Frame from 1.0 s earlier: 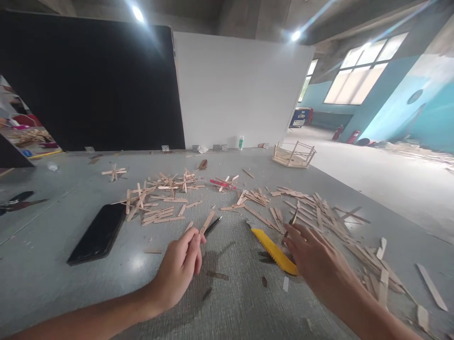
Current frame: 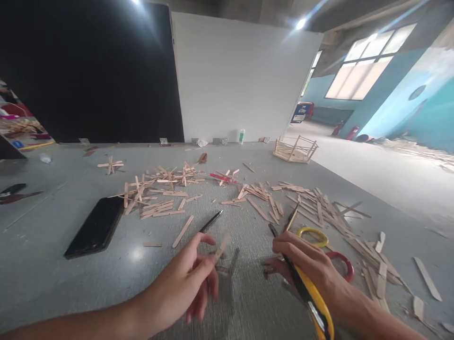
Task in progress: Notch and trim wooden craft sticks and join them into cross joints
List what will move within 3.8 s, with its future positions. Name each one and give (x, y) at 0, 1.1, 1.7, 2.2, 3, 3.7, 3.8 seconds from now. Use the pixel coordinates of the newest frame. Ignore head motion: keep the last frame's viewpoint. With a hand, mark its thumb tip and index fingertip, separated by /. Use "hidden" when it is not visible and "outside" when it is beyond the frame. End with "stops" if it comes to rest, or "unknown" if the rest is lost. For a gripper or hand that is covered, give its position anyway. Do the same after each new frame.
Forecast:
notched wooden craft stick: (221, 250) (248, 295) (242, 292) (232, 291) (226, 285) (234, 265) (238, 281)
yellow utility knife: (305, 286) (320, 273) (310, 299) (303, 304) (269, 317) (277, 315) (277, 315)
left hand: (216, 252)/(219, 249) outside/(258, 322) (238, 339)/(249, 331) outside/(252, 292) (210, 286)/(214, 292) (219, 275)/(227, 264) (224, 294)/(236, 283)
right hand: (276, 259)/(274, 258) (267, 266)/(272, 279) (256, 296)/(252, 300) (244, 292)/(251, 300) (262, 281)/(241, 272) (259, 268)/(246, 272) (251, 262)/(249, 275)

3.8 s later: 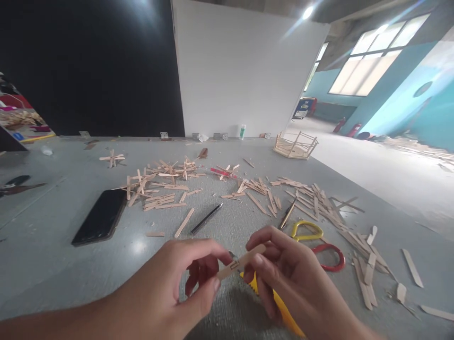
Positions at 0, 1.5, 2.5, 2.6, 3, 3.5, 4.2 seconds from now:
notched wooden craft stick: (236, 265) (247, 291) (217, 259) (214, 259) (218, 251) (226, 255) (233, 265)
yellow utility knife: (270, 295) (270, 295) (267, 269) (266, 251) (253, 259) (254, 263) (299, 264)
left hand: (223, 276)/(234, 268) (247, 300)/(246, 306) (218, 276)/(222, 275) (215, 283)/(220, 281) (219, 271)/(227, 275) (227, 282)/(235, 282) (224, 281)/(233, 276)
right hand: (248, 249)/(246, 261) (251, 264)/(253, 289) (259, 258)/(262, 273) (262, 236)/(261, 258) (248, 242)/(251, 260) (250, 244)/(243, 245) (263, 242)/(249, 246)

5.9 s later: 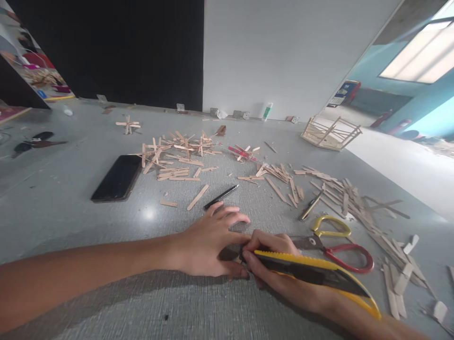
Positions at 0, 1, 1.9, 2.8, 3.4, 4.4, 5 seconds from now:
notched wooden craft stick: (241, 259) (242, 259) (242, 259) (249, 249) (257, 240) hidden (218, 255)
yellow utility knife: (312, 272) (311, 272) (311, 281) (275, 278) (253, 278) (301, 292) (293, 284)
right hand: (242, 252)/(252, 266) (244, 251)/(254, 267) (245, 253)/(252, 269) (261, 242)/(251, 234) (260, 247)/(246, 235) (262, 262)/(259, 262) (258, 255)/(253, 253)

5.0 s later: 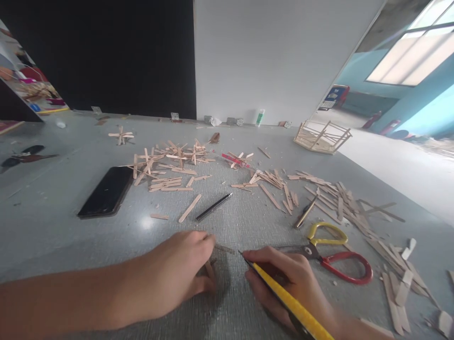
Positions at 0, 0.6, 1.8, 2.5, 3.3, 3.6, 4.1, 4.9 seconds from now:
notched wooden craft stick: (210, 271) (216, 271) (229, 280) (225, 286) (227, 281) stops
yellow utility knife: (287, 302) (299, 299) (299, 312) (296, 311) (294, 316) (296, 317) (298, 309) (296, 318)
left hand: (209, 286)/(207, 274) (206, 273)/(214, 271) (225, 316)/(252, 278) (231, 312)/(242, 290) (231, 313)/(235, 288) (232, 312)/(237, 286) (232, 314)/(234, 289) (232, 313)/(235, 289)
right hand: (250, 271)/(245, 268) (251, 263)/(245, 264) (241, 285)/(243, 291) (236, 274)/(240, 291) (233, 274)/(241, 297) (232, 275)/(240, 298) (231, 271)/(239, 296) (232, 275)/(241, 302)

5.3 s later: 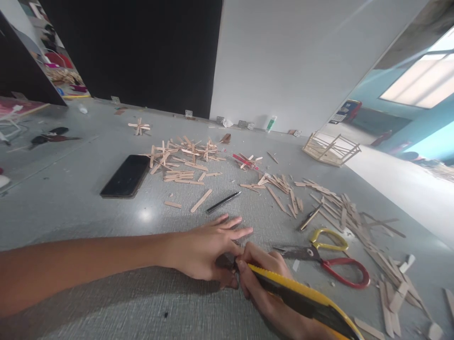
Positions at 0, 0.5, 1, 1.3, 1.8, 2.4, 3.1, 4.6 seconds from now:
notched wooden craft stick: (234, 269) (233, 268) (235, 269) (235, 268) (234, 267) (236, 269) (235, 268) (223, 246)
yellow utility knife: (298, 295) (293, 303) (301, 296) (299, 293) (297, 299) (298, 298) (298, 305) (316, 302)
left hand: (237, 294)/(239, 277) (237, 285)/(253, 267) (238, 289)/(246, 277) (237, 286)/(241, 277) (236, 285)/(238, 279) (240, 286)/(244, 275) (237, 284)/(233, 280) (215, 263)/(232, 248)
right hand: (238, 259)/(245, 283) (238, 264)/(239, 282) (241, 262)/(246, 286) (239, 260)/(246, 286) (236, 262)/(242, 283) (239, 261)/(244, 285) (239, 260)/(242, 281) (265, 239)/(257, 230)

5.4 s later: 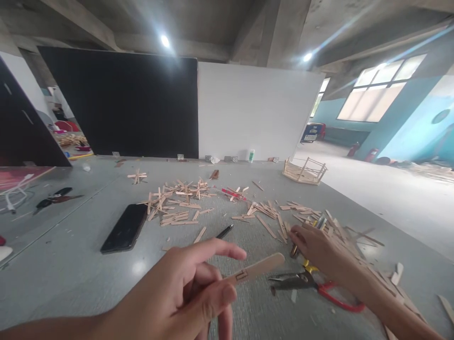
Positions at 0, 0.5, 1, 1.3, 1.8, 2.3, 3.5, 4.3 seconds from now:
notched wooden craft stick: (243, 275) (236, 260) (235, 256) (227, 240) (229, 255) (236, 263) stops
small file with tan handle: (295, 247) (299, 245) (303, 242) (291, 246) (259, 271) (253, 271) (252, 275) (248, 272)
scissors with red and yellow handles: (312, 281) (312, 281) (326, 291) (335, 288) (321, 288) stops
left hand: (250, 271)/(246, 260) (243, 267)/(231, 305) (237, 265)/(229, 303) (227, 245)/(228, 269) (232, 260)/(233, 278) (236, 267)/(231, 291) (236, 271)/(230, 294) (233, 269)/(228, 296)

